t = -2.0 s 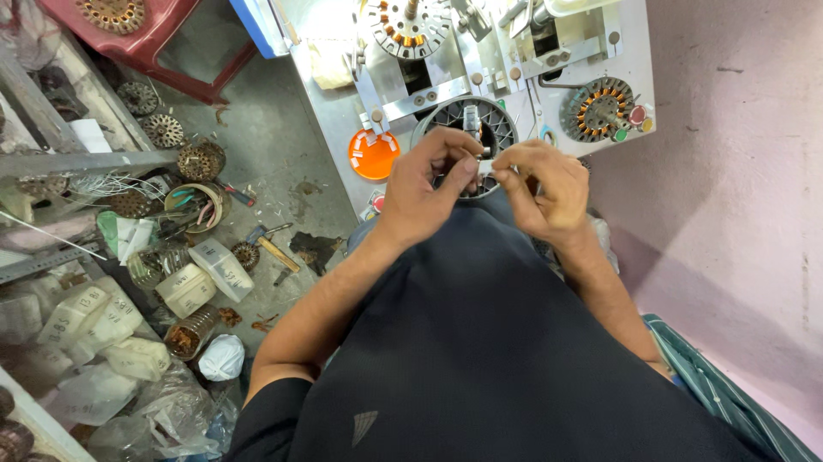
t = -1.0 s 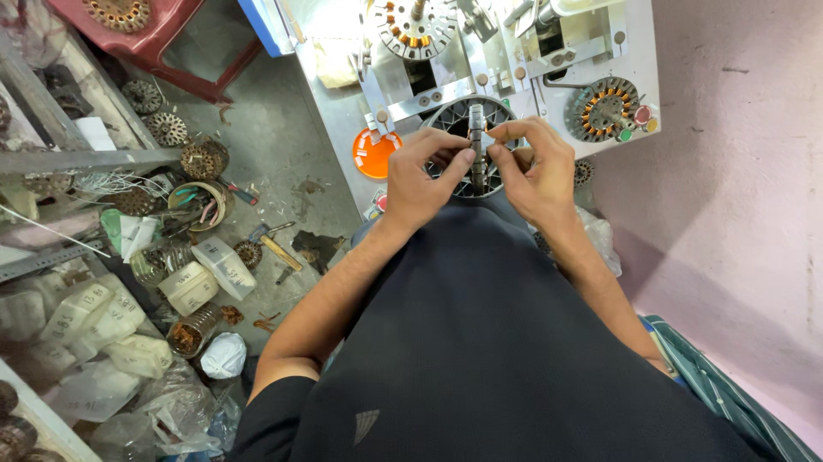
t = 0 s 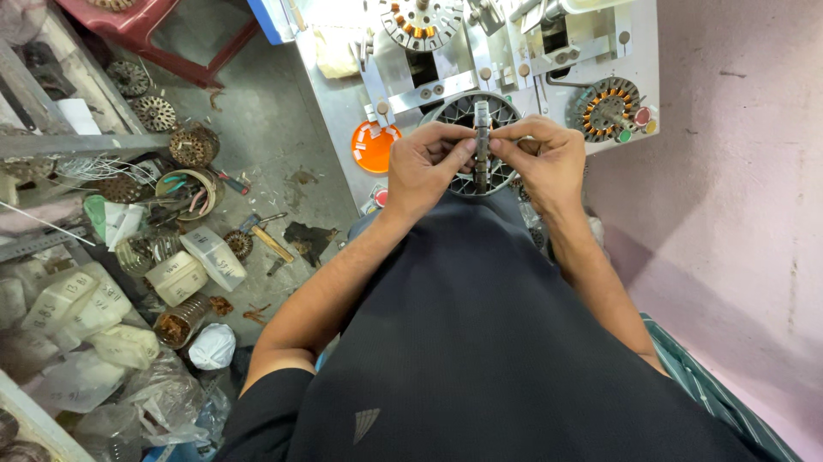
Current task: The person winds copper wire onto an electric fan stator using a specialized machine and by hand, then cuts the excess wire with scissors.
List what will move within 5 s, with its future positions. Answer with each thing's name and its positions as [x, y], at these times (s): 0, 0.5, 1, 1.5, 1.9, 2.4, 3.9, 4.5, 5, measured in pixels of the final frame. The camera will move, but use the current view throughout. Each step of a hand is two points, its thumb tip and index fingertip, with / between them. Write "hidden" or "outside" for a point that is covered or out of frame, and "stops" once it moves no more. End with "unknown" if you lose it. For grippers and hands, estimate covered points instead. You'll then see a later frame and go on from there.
small white insulation paper piece: hidden hidden [531, 197] [492, 168] [508, 157] [503, 170] [519, 142] [538, 132] [544, 117]
left hand: [470, 145]/[472, 135] [515, 192]/[519, 178] [522, 200]/[519, 189] [486, 149]/[474, 130] [498, 160]/[494, 150] [493, 177]/[498, 169] [425, 52]/[436, 39] [393, 157]/[397, 145] outside
right hand: [493, 145]/[496, 133] [565, 105]/[496, 117] [578, 114]/[504, 128] [498, 166]/[503, 164] [512, 161]/[522, 152] [509, 173]/[516, 143] [522, 153]/[525, 127] [539, 148]/[546, 119] [544, 133]/[552, 103]

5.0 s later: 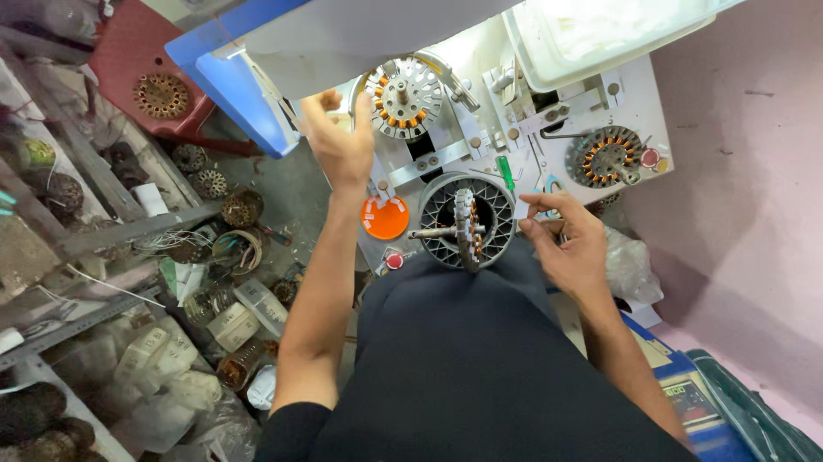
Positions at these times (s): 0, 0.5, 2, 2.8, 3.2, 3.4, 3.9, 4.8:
fan stator with steel shaft and white slot inserts: [467, 228] [467, 228] [467, 228] [467, 228] [443, 245] [441, 247] [434, 246] [422, 261]
small white insulation paper piece: [522, 209] [528, 198] [448, 285] [452, 270] [449, 265] [445, 264] [448, 253] hidden
left hand: [363, 101]/[333, 96] [343, 93]/[326, 88] [436, 308]/[432, 298] [442, 292]/[435, 281] [444, 276]/[434, 256] [441, 267]/[436, 250] [432, 261]/[432, 250] [476, 318]/[475, 296]
right hand: [525, 223]/[527, 197] [533, 209]/[535, 184] [463, 282]/[456, 262] [468, 270]/[463, 258] [457, 266]/[454, 258] [455, 265]/[450, 263] [457, 254]/[452, 247] [514, 223]/[470, 242]

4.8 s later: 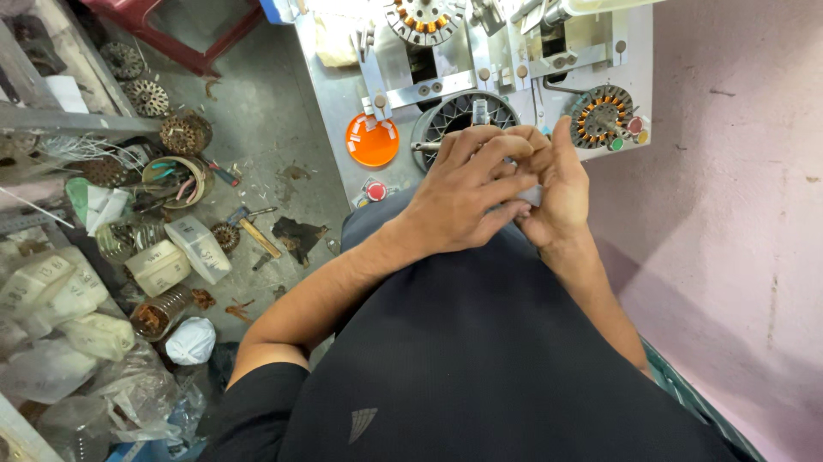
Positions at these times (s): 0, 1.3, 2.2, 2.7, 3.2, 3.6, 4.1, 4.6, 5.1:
fan stator with steel shaft and white slot inserts: [481, 117] [481, 117] [481, 117] [485, 156] [486, 146] [481, 145] [484, 146] [484, 128] [484, 128]
small white insulation paper piece: hidden [505, 174] [502, 165] [498, 153] [496, 153] [496, 151] [496, 150] hidden hidden
bunch of white insulation papers: [530, 195] hidden hidden hidden hidden hidden hidden [535, 178] [523, 191]
left hand: [520, 209]/[530, 180] [501, 180]/[500, 170] [489, 192]/[501, 159] [488, 199]/[485, 108] [481, 173]/[475, 127] [481, 169]/[474, 144] [471, 157]/[473, 145] [485, 160]/[490, 138] [517, 183]/[521, 169]
right hand: [569, 122]/[511, 142] [513, 176]/[522, 169] [512, 173]/[519, 154] [508, 160]/[509, 144] [502, 156]/[501, 146] [499, 155]/[495, 145] [503, 151]/[508, 139] [567, 113]/[509, 123] [552, 125]/[492, 139]

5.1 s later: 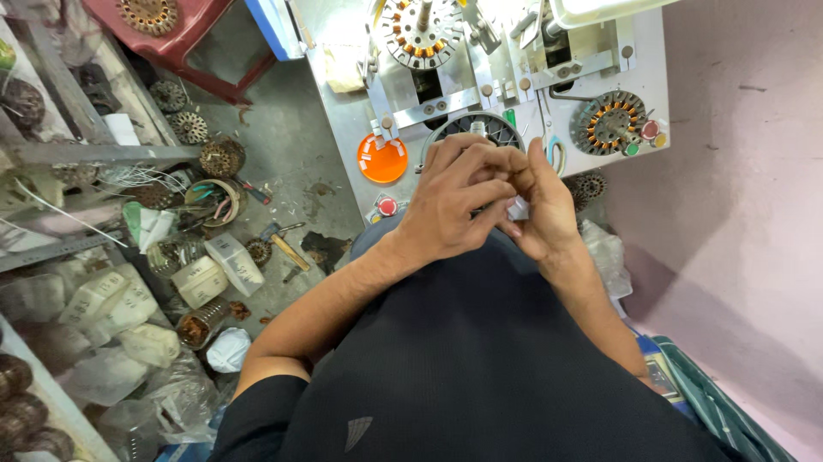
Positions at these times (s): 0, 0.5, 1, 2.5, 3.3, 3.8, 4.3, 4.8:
fan stator with steel shaft and white slot inserts: [478, 131] [478, 131] [478, 131] [491, 162] [492, 155] [491, 158] [489, 156] [490, 124]
small white insulation paper piece: hidden [550, 169] [566, 171] [501, 163] [502, 159] [499, 161] hidden hidden
left hand: [506, 203]/[508, 189] [551, 170]/[549, 161] [561, 181]/[564, 171] [495, 206]/[487, 131] [480, 164]/[481, 154] [481, 166]/[483, 156] [477, 162]/[479, 150] [514, 191]/[512, 180]
right hand: [544, 142]/[486, 157] [551, 176]/[560, 167] [566, 175]/[572, 169] [507, 162]/[508, 157] [509, 165]/[516, 154] [502, 167]/[507, 157] [502, 159]/[505, 151] [567, 135]/[504, 132]

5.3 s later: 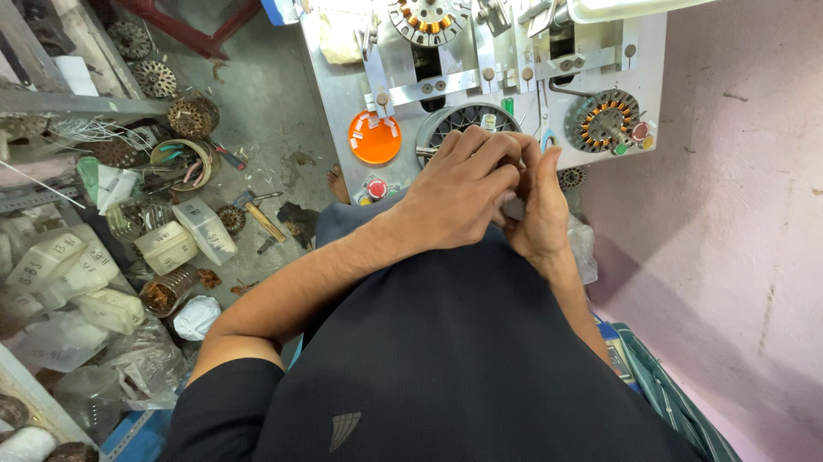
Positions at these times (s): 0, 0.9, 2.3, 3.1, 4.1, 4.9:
fan stator with steel shaft and white slot inserts: [489, 123] [489, 123] [484, 154] [475, 155] stops
partly wound silver stator with copper coils: [428, 13] [428, 13] [428, 13] [429, 29] [428, 6] [430, 27]
small white insulation paper piece: hidden [493, 176] [495, 159] [497, 160] [500, 159] [492, 161]
left hand: [506, 201]/[507, 185] [486, 167]/[486, 148] [486, 201]/[493, 111] [444, 71]/[425, 27] [442, 44]/[424, 4] [468, 153]/[454, 80]
right hand: [562, 145]/[498, 141] [504, 172]/[508, 169] [501, 168]/[506, 157] [502, 167]/[506, 154] [505, 166]/[510, 154] [499, 167]/[503, 160]

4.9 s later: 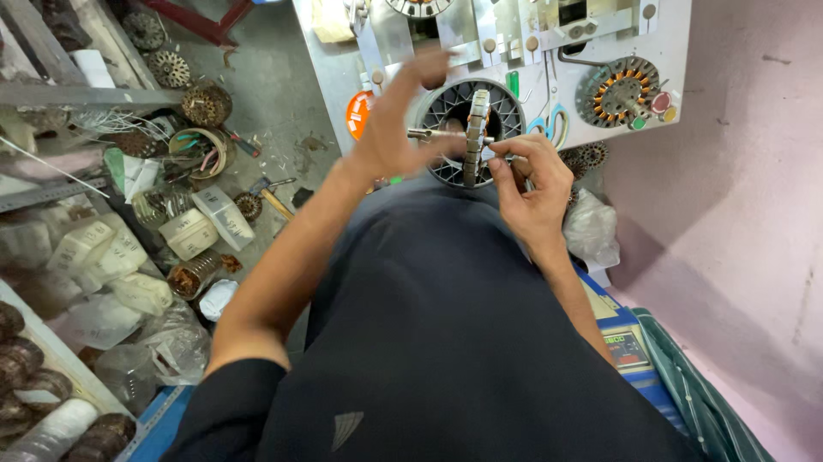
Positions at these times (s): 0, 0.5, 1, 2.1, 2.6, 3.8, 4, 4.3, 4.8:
fan stator with steel shaft and white slot inserts: [475, 137] [481, 143] [476, 147] [463, 152] [463, 152] [463, 152] [463, 152] [483, 175] [479, 174]
small white insulation paper piece: hidden hidden hidden hidden [511, 185] [485, 170] [505, 157] [508, 163] [493, 168]
left hand: [462, 144]/[445, 68] [474, 171]/[468, 126] [469, 167]/[469, 151] [484, 191]/[487, 174] [504, 185]/[501, 171] [471, 182]/[469, 181] [483, 199]/[491, 144] [484, 206]/[495, 113] [485, 204]/[491, 101]
right hand: [495, 158]/[499, 150] [495, 155]/[499, 152] [499, 159]/[505, 149] [580, 128]/[510, 130] [556, 145]/[517, 148] [490, 175]/[492, 155] [512, 163]/[519, 145] [515, 166]/[519, 151] [498, 169]/[499, 160]

